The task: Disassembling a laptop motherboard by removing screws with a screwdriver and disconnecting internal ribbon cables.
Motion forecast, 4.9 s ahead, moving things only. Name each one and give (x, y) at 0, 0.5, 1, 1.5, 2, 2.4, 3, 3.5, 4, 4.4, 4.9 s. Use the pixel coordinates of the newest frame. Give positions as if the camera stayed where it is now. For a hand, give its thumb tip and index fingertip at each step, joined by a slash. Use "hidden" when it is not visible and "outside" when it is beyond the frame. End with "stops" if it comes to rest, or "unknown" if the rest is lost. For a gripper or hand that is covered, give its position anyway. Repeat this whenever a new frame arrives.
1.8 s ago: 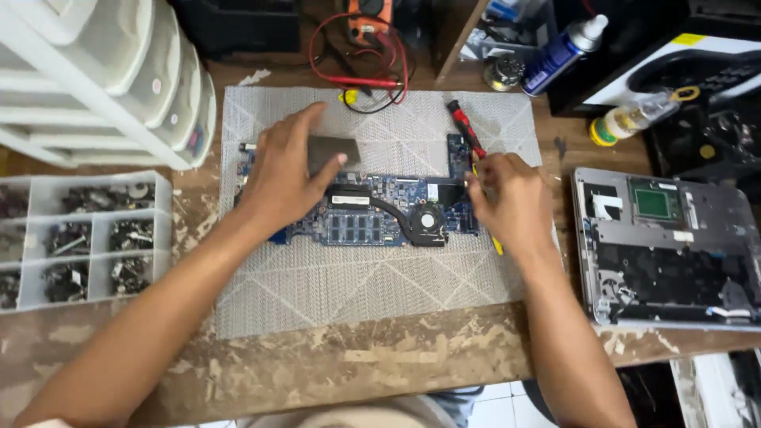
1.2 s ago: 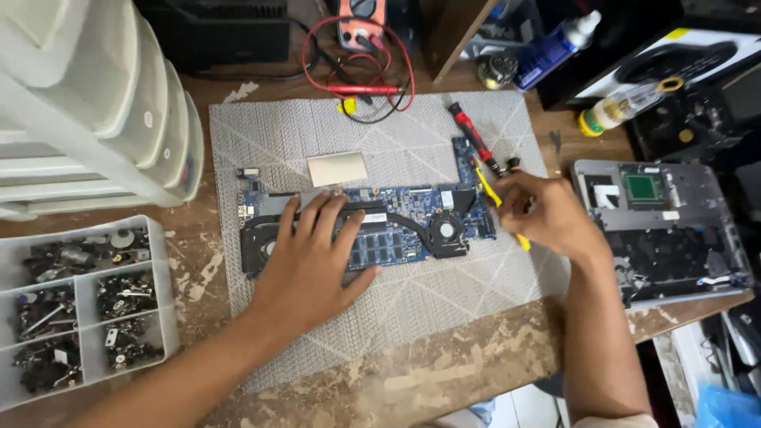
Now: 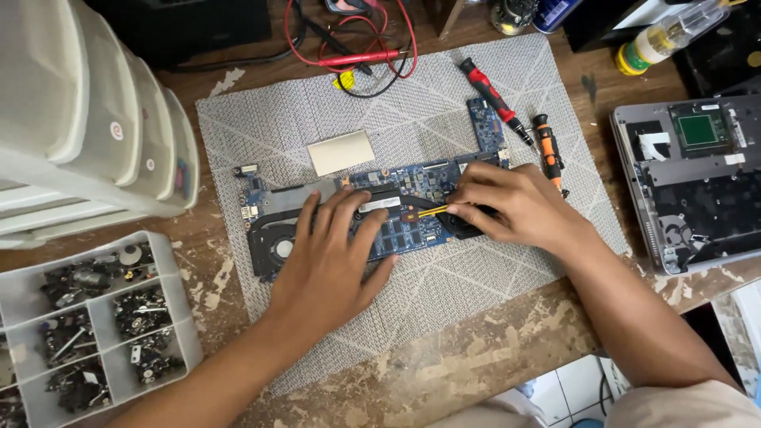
yellow-handled brush: (458, 207) (414, 215) (407, 222) (407, 278) (420, 313) (437, 267) (399, 270) (394, 295) (399, 288) (419, 219) (413, 219)
blue laptop motherboard: (375, 216) (375, 216) (375, 214) (381, 215) (377, 214) (372, 196) stops
left hand: (395, 259)/(382, 215) (398, 260)/(376, 198) (395, 257)/(371, 195) (377, 264)/(367, 206) (356, 261)/(361, 233) (354, 244)/(352, 216) (355, 258)/(356, 216) (348, 264)/(364, 226) (353, 263)/(365, 222) (360, 263)/(351, 205) (362, 266)/(358, 217)
right hand: (449, 211)/(455, 211) (404, 220)/(420, 219) (403, 227)/(416, 225) (385, 266)/(400, 282) (397, 308)/(419, 308) (418, 267)/(433, 270) (388, 257)/(376, 235) (379, 266)/(381, 268) (385, 257)/(382, 262) (424, 224)/(412, 223) (415, 218)/(394, 231)

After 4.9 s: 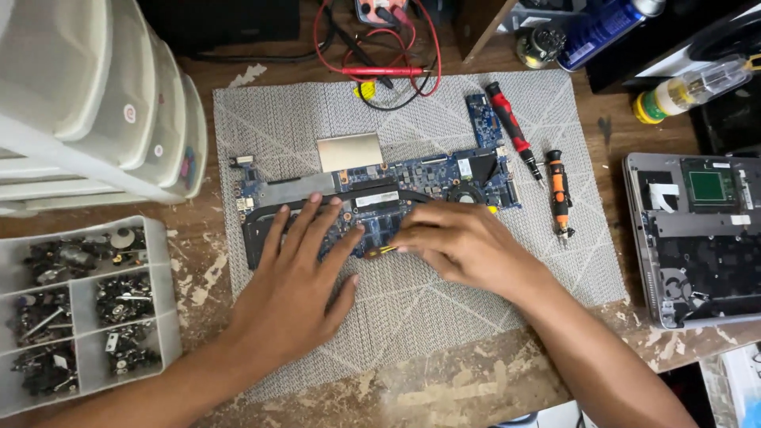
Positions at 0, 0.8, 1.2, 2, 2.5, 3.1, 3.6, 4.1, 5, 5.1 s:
yellow-handled brush: (416, 239) (442, 230) (455, 227) (452, 225) (462, 236) (437, 211) (386, 222) (407, 298) (403, 289) (401, 286)
left hand: (358, 280)/(360, 229) (359, 281)/(363, 227) (360, 281)/(363, 227) (359, 282)/(364, 231) (359, 281)/(367, 231) (361, 281)/(362, 233) (364, 281)/(351, 215) (362, 283)/(365, 233) (359, 281)/(362, 230) (360, 282)/(361, 227)
right hand: (418, 237)/(395, 248) (436, 232)/(425, 244) (455, 240)/(440, 235) (455, 232)/(446, 234) (460, 240)/(457, 246) (441, 212)/(432, 217) (399, 221)/(384, 234) (381, 268)/(383, 274) (376, 261)/(374, 256) (375, 256)/(364, 245)

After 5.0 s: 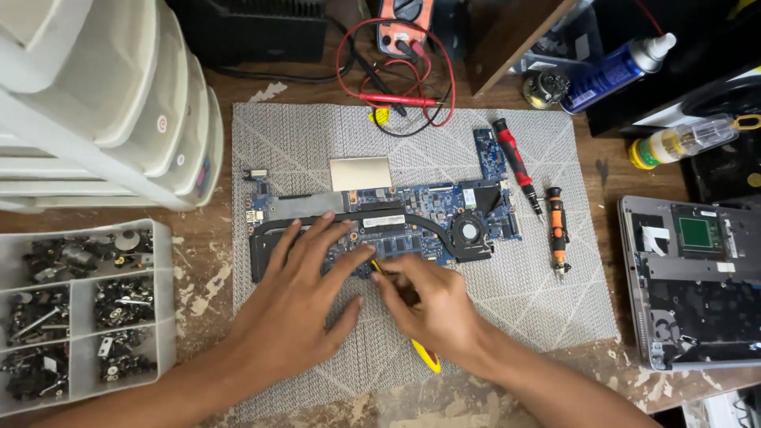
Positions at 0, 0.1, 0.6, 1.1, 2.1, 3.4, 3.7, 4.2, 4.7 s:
yellow-handled brush: (404, 311) (403, 308) (403, 349) (436, 311) (453, 237) (483, 218) (478, 221) (469, 241) (436, 241)
left hand: (362, 300)/(369, 250) (363, 301)/(368, 247) (354, 300)/(370, 272) (365, 307)/(368, 241) (365, 308)/(371, 260) (362, 304)/(371, 277) (362, 304)/(368, 281) (361, 308)/(364, 286) (362, 307)/(362, 274)
right hand: (380, 281)/(378, 276) (379, 276)/(369, 264) (379, 303)/(375, 299) (407, 289)/(407, 291) (436, 259)/(407, 270) (454, 224)/(445, 211) (457, 227)/(448, 218) (438, 248)/(433, 250) (415, 245)/(391, 251)

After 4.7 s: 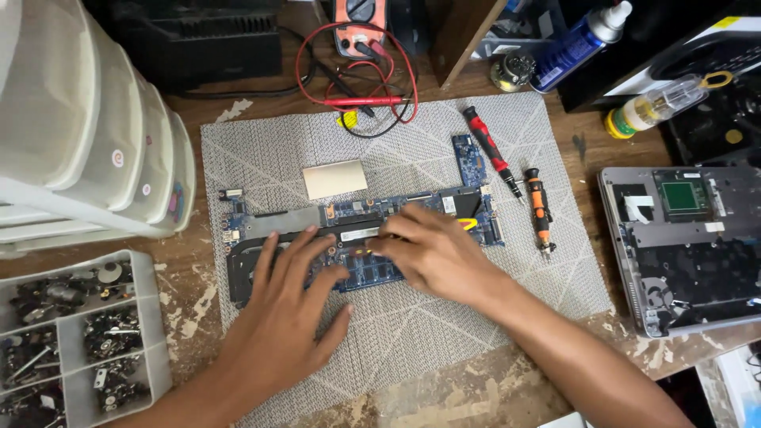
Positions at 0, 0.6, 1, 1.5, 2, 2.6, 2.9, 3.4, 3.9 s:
yellow-handled brush: (416, 237) (401, 294) (390, 336) (397, 317) (382, 316) (377, 364) (397, 352) (386, 288) (437, 253)
left hand: (349, 310)/(346, 277) (344, 304)/(344, 261) (328, 304)/(347, 283) (333, 300)/(346, 263) (340, 307)/(341, 265) (333, 312)/(353, 296) (338, 311)/(356, 289) (343, 312)/(362, 280) (345, 313)/(361, 279)
right hand: (396, 243)/(373, 252) (373, 277)/(360, 275) (360, 303)/(364, 306) (368, 291)/(369, 291) (350, 293)/(350, 287) (360, 326)/(368, 333) (374, 322)/(370, 328) (404, 278)/(384, 290) (432, 263)/(418, 277)

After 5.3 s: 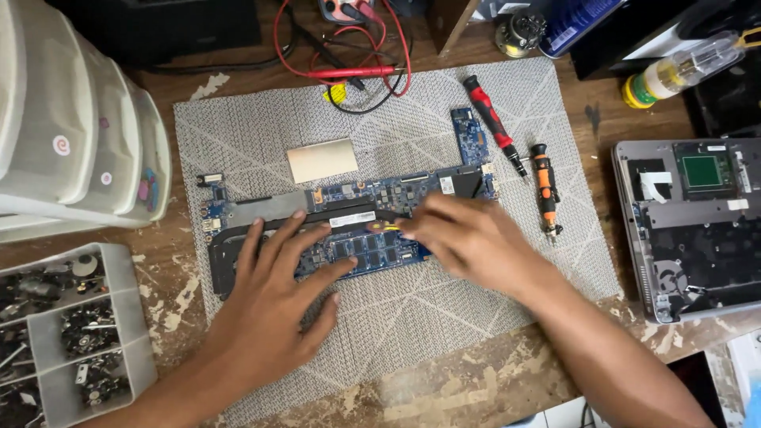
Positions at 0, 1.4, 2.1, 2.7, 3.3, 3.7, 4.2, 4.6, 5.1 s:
yellow-handled brush: (404, 227) (425, 238) (436, 328) (433, 257) (418, 270) (423, 272) (426, 276) (431, 273) (448, 246)
left hand: (336, 302)/(353, 264) (338, 300)/(344, 249) stops
right hand: (426, 220)/(407, 238) (434, 244)/(427, 255) (416, 299)/(419, 309) (420, 255)/(410, 256) (419, 270)/(410, 286) (420, 271)/(416, 290) (416, 280)/(414, 292) (426, 277)/(422, 291) (439, 263)/(435, 268)

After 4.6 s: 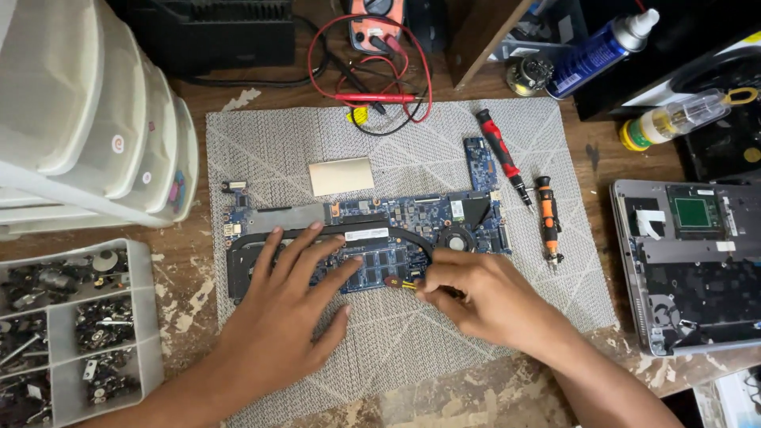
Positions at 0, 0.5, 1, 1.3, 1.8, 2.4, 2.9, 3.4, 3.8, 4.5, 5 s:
yellow-handled brush: (438, 290) (455, 265) (446, 257) (444, 251) (426, 249) (420, 244) (383, 262) (379, 290) (408, 306) (412, 245) (391, 323)
left hand: (349, 312)/(358, 261) (350, 312)/(358, 261) (352, 312)/(358, 261) (350, 311)/(359, 261) (352, 312)/(359, 262) (352, 311)/(345, 244) (346, 314)/(356, 257) (342, 313)/(363, 277) (343, 313)/(363, 262) (347, 310)/(347, 254) (342, 312)/(352, 273)
right hand: (433, 294)/(428, 307) (446, 281)/(442, 285) (441, 262)/(433, 263) (437, 263)/(435, 272) (414, 253)/(412, 263) (411, 246)/(405, 257) (399, 259)/(384, 267) (385, 299)/(381, 309) (400, 304)/(402, 317) (405, 245)/(371, 258) (367, 297)/(366, 302)

